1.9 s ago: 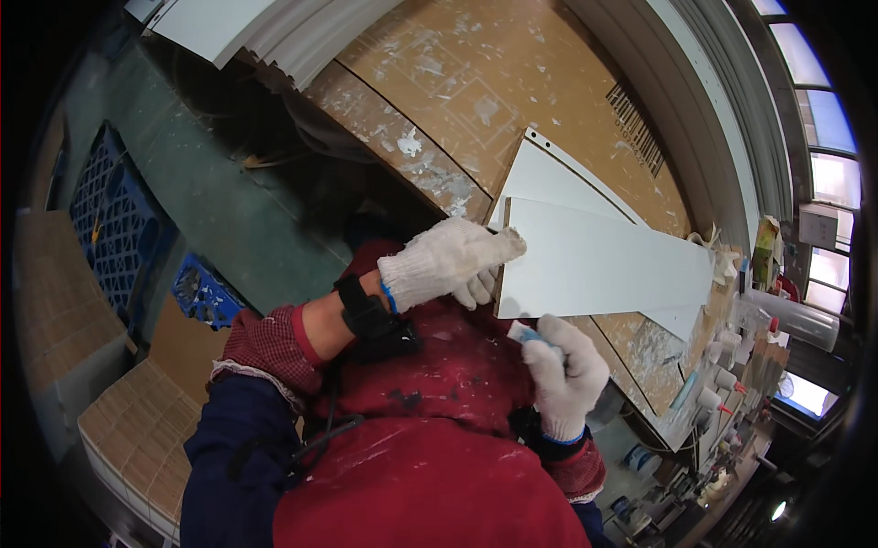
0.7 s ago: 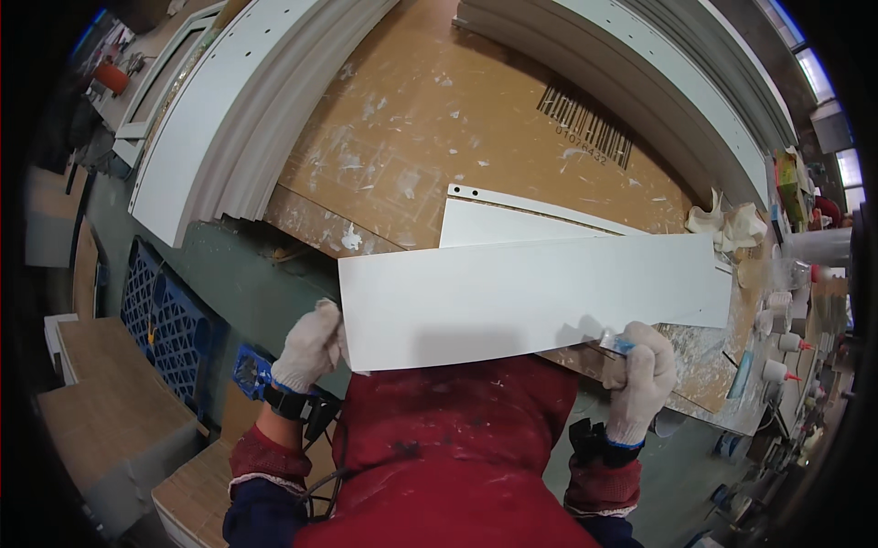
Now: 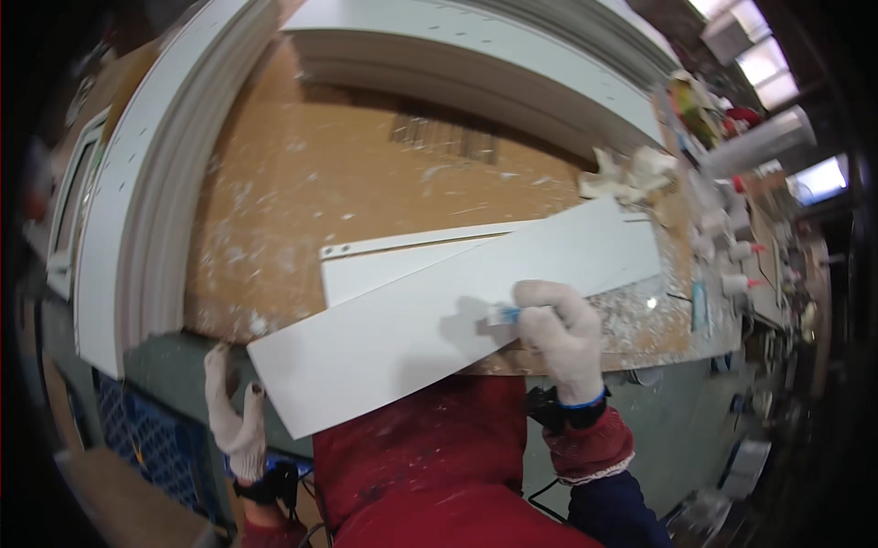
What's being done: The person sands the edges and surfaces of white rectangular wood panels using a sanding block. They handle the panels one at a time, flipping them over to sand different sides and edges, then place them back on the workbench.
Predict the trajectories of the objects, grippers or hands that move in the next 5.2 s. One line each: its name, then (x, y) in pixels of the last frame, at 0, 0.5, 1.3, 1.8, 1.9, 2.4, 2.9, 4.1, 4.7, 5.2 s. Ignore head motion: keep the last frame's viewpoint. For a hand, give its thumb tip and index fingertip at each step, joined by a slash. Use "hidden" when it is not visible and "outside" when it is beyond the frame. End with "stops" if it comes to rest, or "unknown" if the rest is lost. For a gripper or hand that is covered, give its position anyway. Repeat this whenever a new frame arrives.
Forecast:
white wood panel: (446, 312) (488, 299) (499, 294) (502, 290) (504, 291) (457, 273) (458, 313) (459, 314) (447, 317) (441, 323)
small blue sanding block: (505, 315) (532, 327) (651, 273) (640, 261) (648, 265) (666, 284) (637, 286) (580, 179) (571, 176) (532, 181)
left hand: (252, 389)/(220, 355) (286, 377)/(289, 361) (281, 377)/(289, 359) (280, 387)/(284, 358) (281, 389)/(284, 361) (241, 418)/(245, 408) (248, 421)/(255, 398) (252, 423)/(254, 398) (261, 427)/(263, 409) (304, 410)/(307, 387)
right hand: (525, 313)/(521, 295) (555, 321)/(543, 314) (662, 267)/(657, 268) (652, 255)/(648, 257) (659, 257)/(654, 259) (679, 274)/(671, 275) (652, 283)/(649, 278) (588, 171)/(594, 163) (580, 164)/(587, 154) (547, 173)/(536, 155)

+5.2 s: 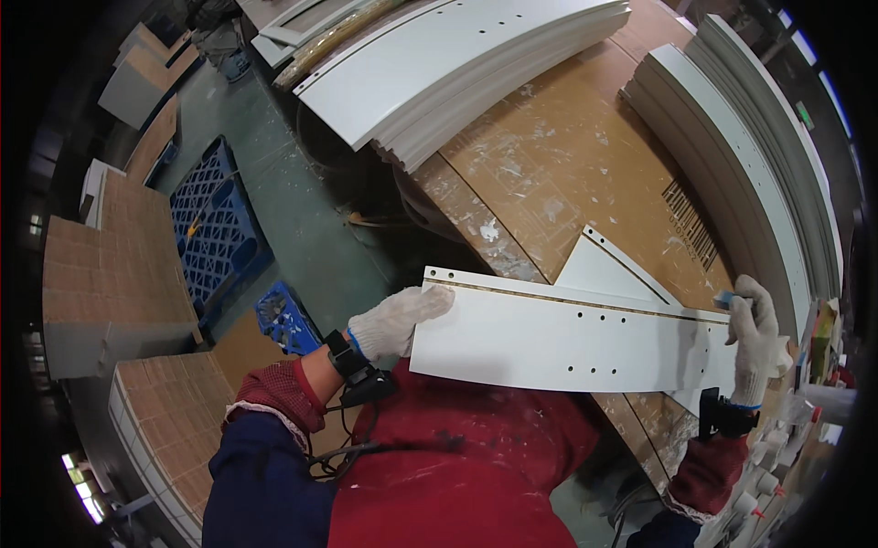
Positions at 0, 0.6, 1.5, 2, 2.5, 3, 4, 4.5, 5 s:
white wood panel: (604, 345) (597, 346) (578, 349) (565, 347) (554, 342) (557, 344) (615, 329) (601, 340) (609, 354)
small blue sanding block: (724, 299) (447, 248) (469, 258) (454, 252) (451, 258) (457, 261) (494, 361) (583, 429) (456, 378)
left hand: (442, 322)/(457, 307) (435, 301)/(465, 300) (452, 319)/(479, 320) (452, 332)/(471, 323) (451, 327)/(463, 330) (451, 319)/(474, 319) (456, 318)/(482, 324) (448, 341)/(480, 320) (440, 358)/(472, 330)
right hand: (738, 300)/(737, 284) (451, 265)/(450, 233) (468, 271)/(470, 239) (448, 264)/(456, 244) (440, 272)/(455, 253) (448, 277)/(467, 258) (489, 392)/(494, 353) (596, 438)/(597, 411) (460, 386)/(456, 363)

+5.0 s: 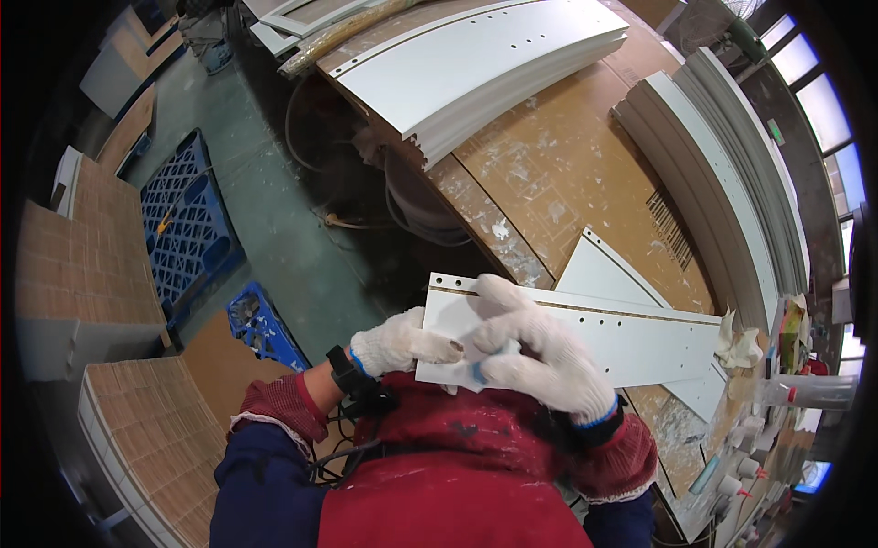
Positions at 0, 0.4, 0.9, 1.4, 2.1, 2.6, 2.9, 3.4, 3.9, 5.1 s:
white wood panel: (604, 345) (604, 346) (629, 340) (518, 17) (535, 20) stops
white wood panel: (634, 292) (634, 292) (634, 292) (634, 292) (634, 292) (689, 354) (697, 365) (652, 351) (614, 342) (571, 344)
small blue sanding block: (486, 367) (495, 368) (716, 471) (705, 436) (686, 406) (698, 446) (697, 450) (688, 464) (696, 456) (696, 456)
thin metal blade: hidden hidden hidden hidden hidden hidden (703, 437) (703, 437) (703, 437) (690, 406)
left hand: (457, 352)/(480, 326) (461, 353)/(480, 333) (417, 340)/(451, 299) (327, 97)/(351, 88) (416, 130)/(382, 207) (536, 286)/(538, 260) (549, 322)/(602, 265) (465, 308)/(527, 242) (433, 245)/(425, 240) (377, 251)/(368, 255)
right hand: (491, 375)/(483, 353) (514, 355)/(495, 350) (731, 456)/(720, 448) (734, 444)/(706, 415) (707, 413)/(693, 388) (696, 453)/(700, 448) (694, 455)/(696, 456) (682, 468)/(693, 473) (681, 440)/(681, 450) (681, 420)/(676, 428)

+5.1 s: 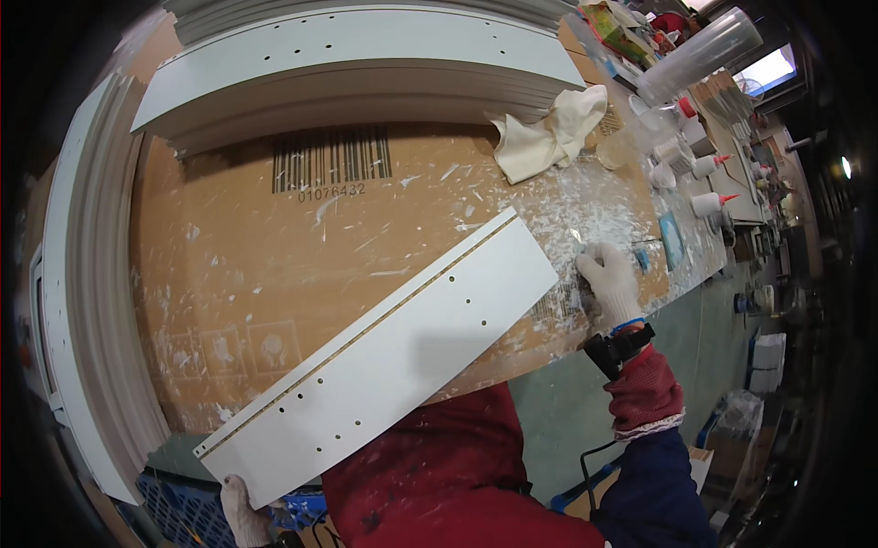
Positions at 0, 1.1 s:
thin metal blade: (578, 238) (464, 230)
right hand: (583, 258)/(588, 265) (487, 253)/(484, 237)

